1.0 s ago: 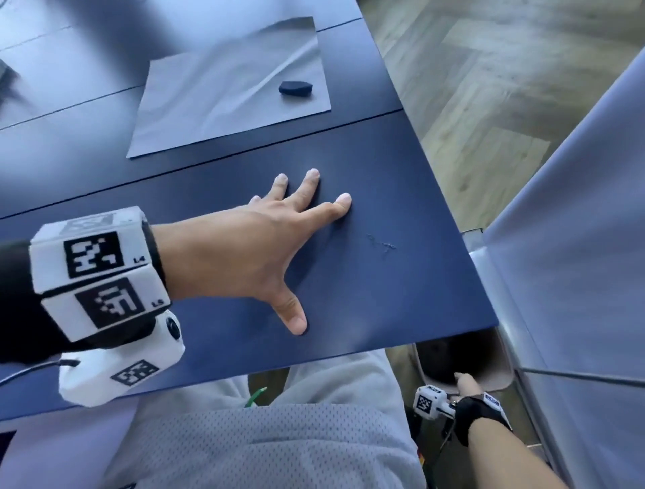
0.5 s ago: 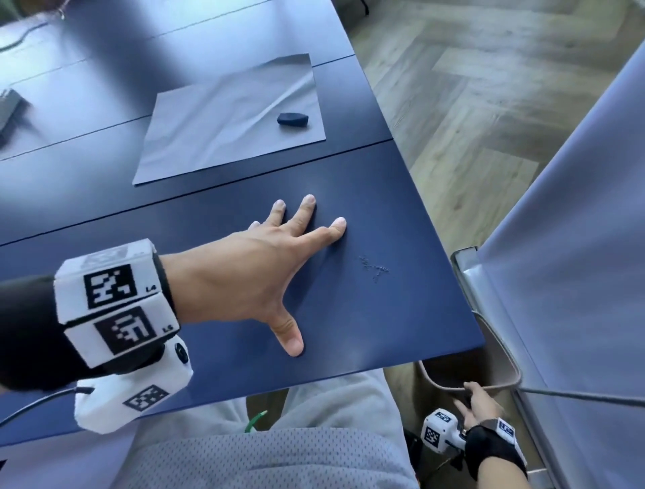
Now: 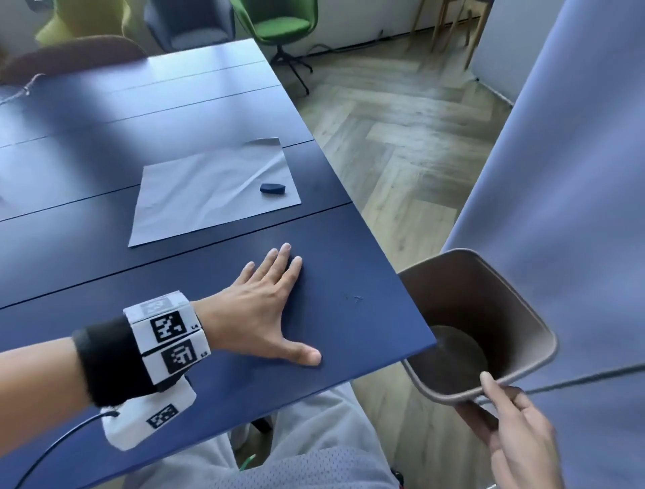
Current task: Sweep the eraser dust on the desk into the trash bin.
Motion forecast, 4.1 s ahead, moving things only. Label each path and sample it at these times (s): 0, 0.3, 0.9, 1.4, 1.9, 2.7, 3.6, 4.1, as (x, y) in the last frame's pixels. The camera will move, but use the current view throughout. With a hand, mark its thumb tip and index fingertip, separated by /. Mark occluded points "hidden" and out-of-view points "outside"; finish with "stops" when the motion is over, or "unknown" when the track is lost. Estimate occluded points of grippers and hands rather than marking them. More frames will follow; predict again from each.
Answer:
brown plastic trash bin: (474, 328) (466, 349) (450, 360) (451, 363) (451, 367) (435, 373) (423, 355) (420, 389)
left hand: (322, 361)/(301, 256) (385, 351)/(343, 266) (359, 312)/(326, 248) (353, 279)/(323, 227) (368, 329)/(352, 256) (282, 364)/(241, 294) (381, 337)/(338, 283) (385, 331)/(345, 286)
right hand: (484, 373)/(487, 393) (475, 404)/(473, 428) (452, 413)/(453, 434) (449, 407)/(450, 442) (445, 416)/(446, 445) (428, 425)/(431, 456) (433, 398)/(438, 390) (428, 435)/(424, 436)

